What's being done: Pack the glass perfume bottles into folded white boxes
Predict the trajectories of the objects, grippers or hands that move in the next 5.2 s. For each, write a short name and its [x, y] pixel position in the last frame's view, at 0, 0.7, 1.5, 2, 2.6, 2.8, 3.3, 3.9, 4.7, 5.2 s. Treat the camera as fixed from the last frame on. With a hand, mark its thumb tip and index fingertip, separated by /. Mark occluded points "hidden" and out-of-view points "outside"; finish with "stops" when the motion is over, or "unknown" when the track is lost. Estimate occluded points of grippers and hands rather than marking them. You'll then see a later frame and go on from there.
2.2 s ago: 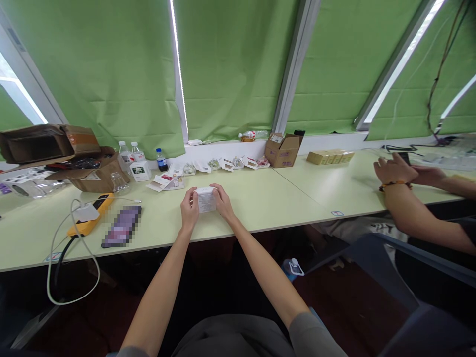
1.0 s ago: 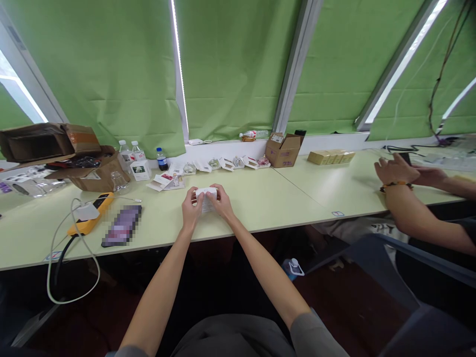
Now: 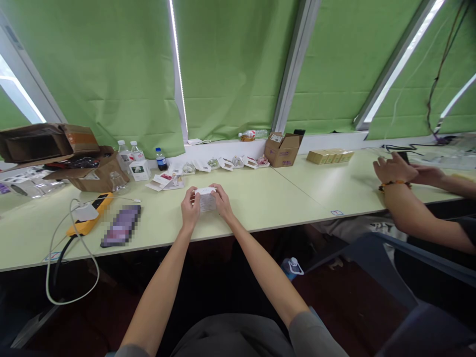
right hand: [214, 192]/[210, 189] [215, 192]/[210, 189] [217, 190]/[210, 188] [216, 190]/[213, 185] [212, 193]/[211, 189] [211, 193]/[211, 189] [211, 195]/[209, 190] [206, 206]/[201, 194] [205, 204]/[206, 191] [206, 201]/[206, 187]

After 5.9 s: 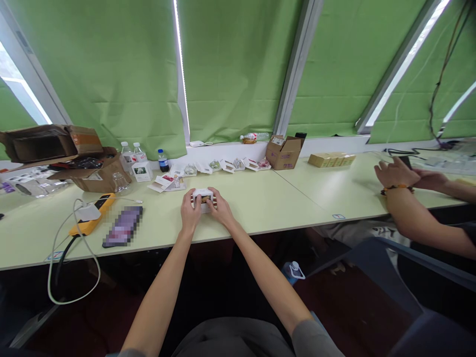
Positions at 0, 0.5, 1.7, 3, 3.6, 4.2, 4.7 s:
white box with yellow flower picture: [203, 200] [204, 201] [204, 201] [206, 199] [204, 198] [164, 192] [147, 192]
left hand: [200, 198]/[196, 190] [200, 198]/[198, 192] [202, 199]/[200, 192] [215, 203]/[210, 191] [209, 200]/[204, 188] [168, 201]/[166, 186] [149, 196]/[147, 183]
right hand: [209, 201]/[209, 189] [209, 200]/[209, 189] [209, 200]/[208, 191] [213, 208]/[210, 200] [209, 212]/[210, 206] stops

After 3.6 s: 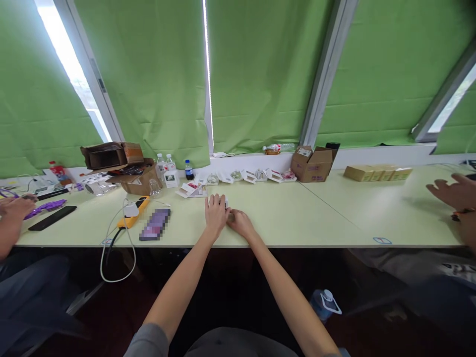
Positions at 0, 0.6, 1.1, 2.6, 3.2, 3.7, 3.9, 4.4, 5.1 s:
white box with yellow flower picture: [224, 206] [189, 198] [174, 198] [172, 180] stops
left hand: [228, 208]/[224, 197] [191, 206]/[191, 193] [176, 200]/[175, 189] [172, 183]/[175, 176] [173, 182]/[174, 173] [188, 182]/[187, 184] [197, 191]/[195, 194] [201, 200]/[199, 203] [211, 204]/[207, 206]
right hand: [228, 220]/[230, 215] [226, 220]/[228, 217] [227, 220]/[227, 216] [225, 222]/[224, 212] [225, 222]/[225, 213] [226, 221]/[226, 214] [227, 221]/[227, 215] [236, 212]/[236, 208] [280, 186]/[281, 179]

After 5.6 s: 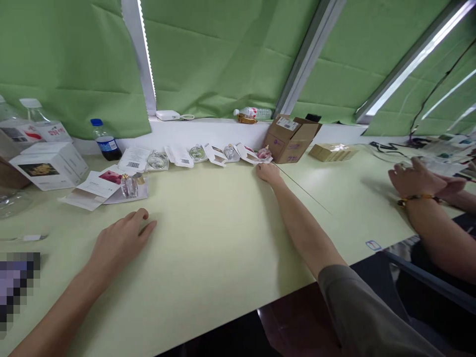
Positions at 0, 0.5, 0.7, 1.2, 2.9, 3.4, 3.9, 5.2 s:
flat white carton with red flower picture: [248, 154] [252, 165] [248, 174] [220, 200] [175, 229] hidden hidden [178, 225]
pink glass perfume bottle: [264, 154] [269, 164] [269, 171] [247, 195] [208, 215] [208, 212] [218, 202] [258, 196]
flat white cardboard insert: [261, 162] [267, 173] [265, 182] [243, 210] [209, 246] stops
left hand: [153, 224]/[145, 222] [152, 226]/[146, 223] [150, 224]/[144, 223] [148, 230]/[146, 234] [151, 240]/[161, 237] unknown
right hand: [259, 167]/[261, 169] [265, 179]/[266, 181] [266, 189]/[266, 192] [247, 220]/[248, 224] [202, 235]/[204, 215] [203, 225]/[207, 216] [213, 213]/[215, 203] [251, 201]/[263, 189]

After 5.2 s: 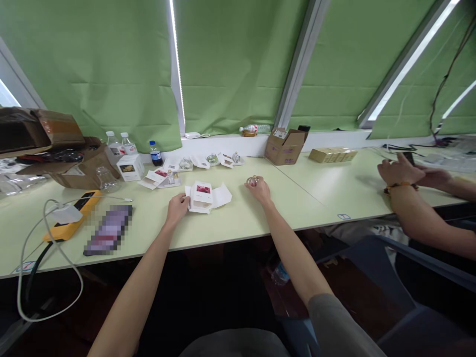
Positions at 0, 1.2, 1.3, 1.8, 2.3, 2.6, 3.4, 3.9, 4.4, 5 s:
flat white carton with red flower picture: [200, 196] [194, 194] [195, 195] [191, 189] [181, 193] [180, 194] [193, 200] [201, 197] [204, 193] [203, 200]
flat white cardboard insert: [219, 196] [214, 198] [213, 199] [223, 198] [260, 204] stops
left hand: [189, 198]/[189, 195] [189, 198]/[188, 192] [193, 200]/[190, 194] [184, 195]/[183, 195] [170, 195]/[173, 198] [168, 195]/[171, 197] [190, 202]/[182, 195] [194, 203]/[190, 196] [200, 200]/[195, 194] [199, 208]/[198, 201]
right hand: [247, 184]/[256, 178] [229, 198]/[224, 195] [229, 198]/[224, 195] [246, 196]/[242, 192] [296, 195]/[289, 194] [288, 196]/[284, 195] [216, 208]/[213, 206] [206, 199]/[207, 201] [207, 201]/[208, 200] [210, 205]/[210, 208]

